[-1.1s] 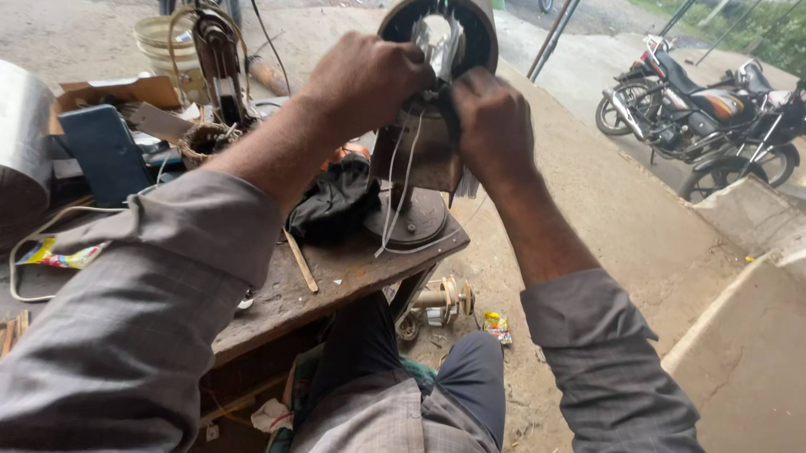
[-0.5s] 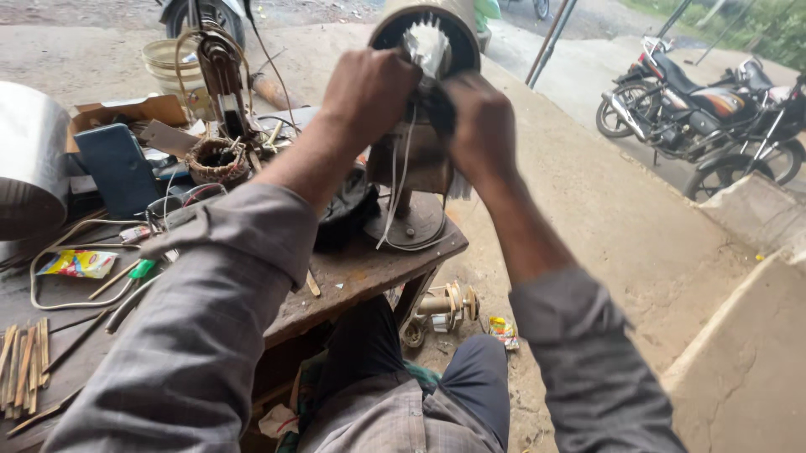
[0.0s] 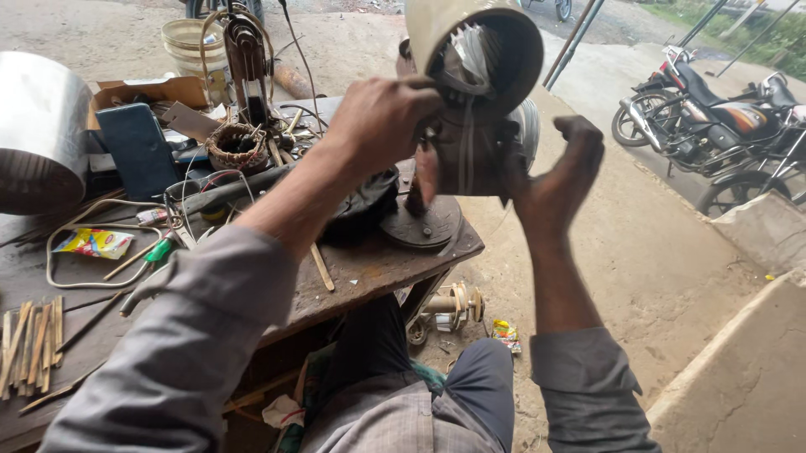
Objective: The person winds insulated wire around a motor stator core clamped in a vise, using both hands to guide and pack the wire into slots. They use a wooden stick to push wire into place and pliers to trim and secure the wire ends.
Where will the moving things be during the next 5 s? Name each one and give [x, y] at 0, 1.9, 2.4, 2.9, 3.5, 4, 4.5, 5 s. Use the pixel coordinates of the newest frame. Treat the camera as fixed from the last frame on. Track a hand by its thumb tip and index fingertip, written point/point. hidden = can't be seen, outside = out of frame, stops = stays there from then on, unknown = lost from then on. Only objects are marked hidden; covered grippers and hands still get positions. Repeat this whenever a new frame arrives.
cylindrical motor stator: [476, 53] [509, 67] [510, 53] [466, 85] [466, 85] [466, 85] [488, 74] [508, 65]
swivelling metal vise stand: [463, 161] [445, 184] [432, 175] [466, 191] [466, 191] [466, 191] [466, 191] [484, 192]
long wooden stick: [320, 264] [320, 264] [320, 264] [320, 264] [315, 292] [373, 325] [491, 271] [686, 181]
white winding wire strands: [466, 145] [452, 118] hidden hidden hidden hidden hidden hidden
right hand: [508, 140]/[554, 128] [455, 136]/[458, 122] [446, 100]/[471, 86] [489, 215]/[500, 200] [390, 363]/[391, 350] [387, 313]/[379, 312] [444, 303]/[449, 296] outside/[794, 273]

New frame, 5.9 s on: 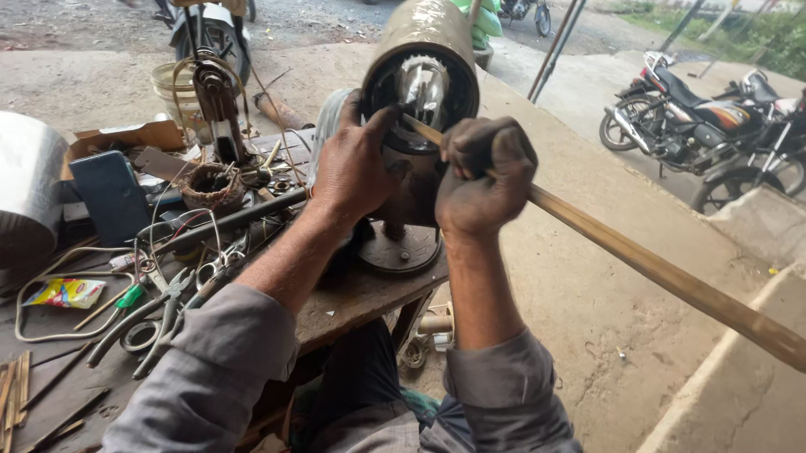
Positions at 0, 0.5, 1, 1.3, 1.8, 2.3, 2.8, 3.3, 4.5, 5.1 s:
cylindrical motor stator: [422, 73] [420, 73] [417, 78] [422, 81] [421, 79] [421, 74] [416, 64] [425, 63] [415, 61] [402, 74]
long wooden stick: [592, 229] [574, 171] [608, 198] [596, 175] [613, 211] [595, 199] [550, 56] [565, 157] [541, 107] [471, 217]
left hand: [404, 169]/[393, 104] [399, 165]/[385, 101] [396, 165]/[388, 106] [401, 164]/[386, 112] [400, 165]/[390, 111] [425, 157]/[405, 104] [456, 153]/[423, 102] [458, 161]/[431, 101] [457, 152]/[434, 116] [426, 150]/[401, 123]
right hand: [521, 133]/[477, 149] [494, 87]/[461, 95] [524, 111]/[491, 117] [522, 96]/[492, 110] [543, 123]/[508, 133] [557, 131]/[527, 128] [508, 27]/[490, 57] [512, 100]/[506, 122] [484, 64]/[476, 80] [552, 197]/[536, 164]

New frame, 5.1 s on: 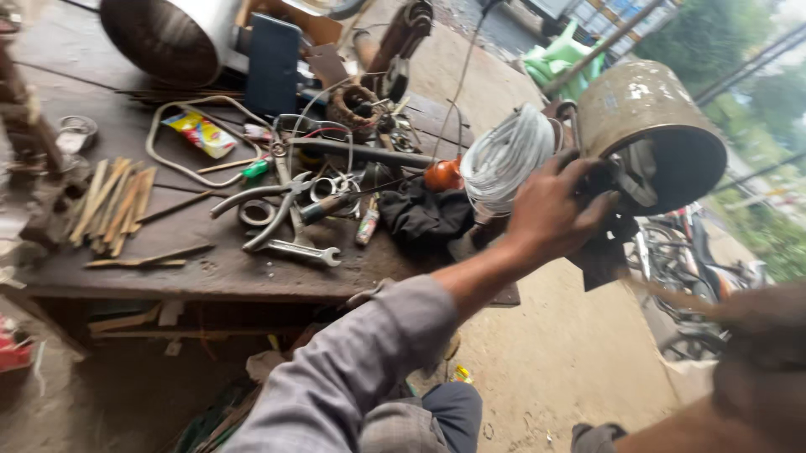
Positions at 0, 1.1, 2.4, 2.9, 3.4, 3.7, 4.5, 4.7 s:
cylindrical motor stator: [649, 136] [668, 150] [627, 149] [628, 149] [635, 146] [647, 148] stops
long wooden stick: [693, 305] [389, 192] stops
left hand: [599, 202]/[590, 167] [584, 197]/[605, 167] [582, 192]/[601, 149] [581, 190]/[617, 140] [584, 199]/[618, 160] [581, 170]/[640, 165] [586, 181]/[636, 166] [591, 186]/[643, 172]
right hand: [771, 327]/[763, 291] [650, 218]/[662, 206] [617, 192]/[619, 196] [621, 192]/[615, 196] [619, 194]/[612, 196] [616, 200]/[620, 187] stops

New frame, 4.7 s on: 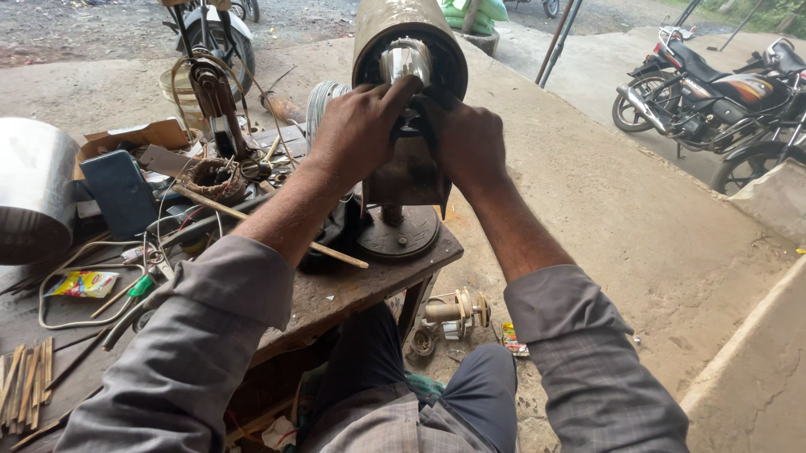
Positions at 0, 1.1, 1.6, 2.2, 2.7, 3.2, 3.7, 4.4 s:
cylindrical motor stator: [408, 53] [413, 46] [415, 51] [415, 51] [417, 57] [423, 72] [408, 63] [411, 81]
swivelling metal vise stand: [405, 174] [405, 174] [405, 174] [405, 174] [405, 174] [405, 174] [397, 172] [389, 142]
left hand: [395, 118]/[414, 80] [396, 119]/[403, 67] [394, 125]/[426, 59] [421, 130]/[417, 62] [396, 106]/[370, 78] [397, 119]/[348, 62] [368, 180]/[324, 105] [255, 127]/[248, 128]
right hand: [422, 115]/[416, 100] [417, 96]/[417, 93] [432, 116]/[429, 108] [424, 152]/[419, 124] [427, 94]/[443, 97] [423, 116]/[434, 112] [421, 114]/[448, 109] [479, 150]/[506, 128]

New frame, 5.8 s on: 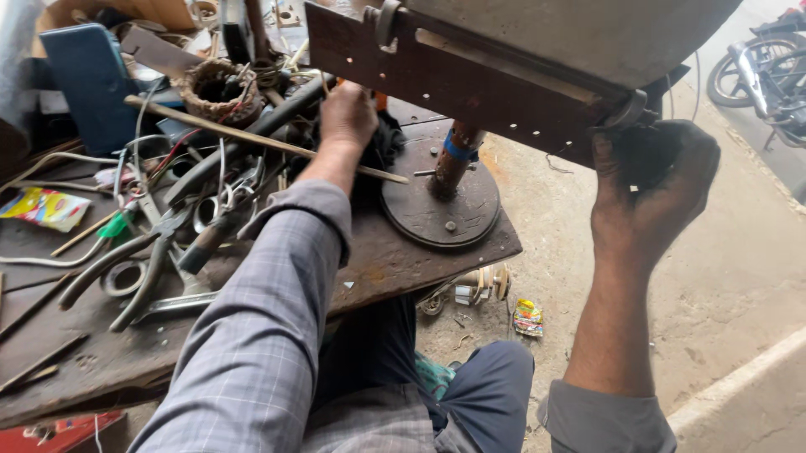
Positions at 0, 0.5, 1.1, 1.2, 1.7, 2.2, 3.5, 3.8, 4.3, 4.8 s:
cylindrical motor stator: [579, 35] outside outside outside outside outside outside outside outside outside
swivelling metal vise stand: [472, 91] [482, 91] [544, 157] [505, 175] stops
white winding wire strands: hidden hidden [565, 148] [565, 148] [499, 154] [503, 154] [495, 160] [487, 161] [503, 155] [455, 199]
orange oil can: [359, 98] [357, 81] [355, 56] stops
left hand: [369, 88]/[372, 81] [363, 96]/[366, 81] [328, 29]/[325, 17] [386, 29]/[387, 7] [466, 66]/outside [471, 55]/outside outside [494, 46]/outside [502, 98]/outside [539, 11]/outside
right hand: [595, 145]/[643, 144] [581, 150]/[637, 140] [406, 225]/[475, 148] [409, 230]/[462, 155] [493, 105]/[555, 17] [545, 80]/[551, 26] [570, 49]/[571, 68] [558, 73]/[566, 46] [518, 139]/[531, 125] [516, 93]/[549, 88]

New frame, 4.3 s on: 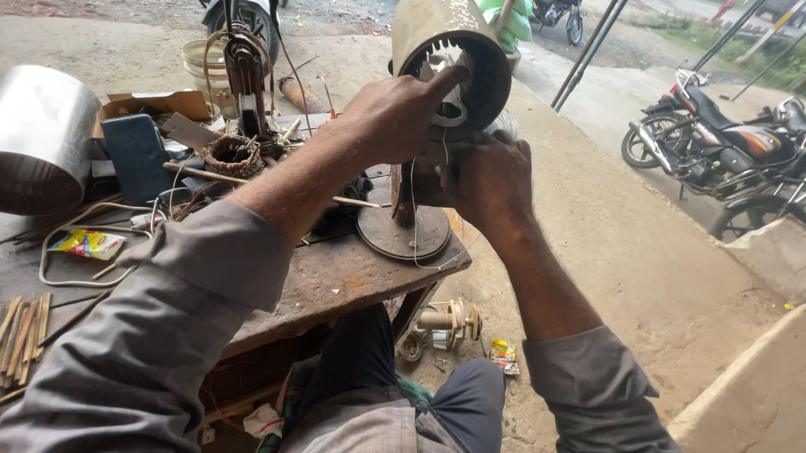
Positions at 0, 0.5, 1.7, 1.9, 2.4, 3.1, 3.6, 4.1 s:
cylindrical motor stator: [451, 63] [445, 47] [454, 67] [454, 67] [449, 58] [453, 60] [451, 50] [448, 49]
white winding wire strands: [431, 170] [409, 209] [439, 122] [442, 146] [422, 179] [426, 151] [423, 139] [420, 146]
left hand: [431, 144]/[459, 70] [447, 97]/[444, 88] [415, 167]/[418, 135] [412, 163]/[417, 122] [421, 131]/[451, 72] [419, 118]/[410, 87] [429, 125]/[418, 85] [427, 135]/[416, 86]
right hand: [444, 167]/[451, 159] [441, 143]/[460, 139] [424, 138]/[430, 134] [413, 198]/[417, 186] [437, 171]/[452, 148] [445, 120]/[445, 103] [437, 110]/[437, 108] [440, 167]/[448, 152]

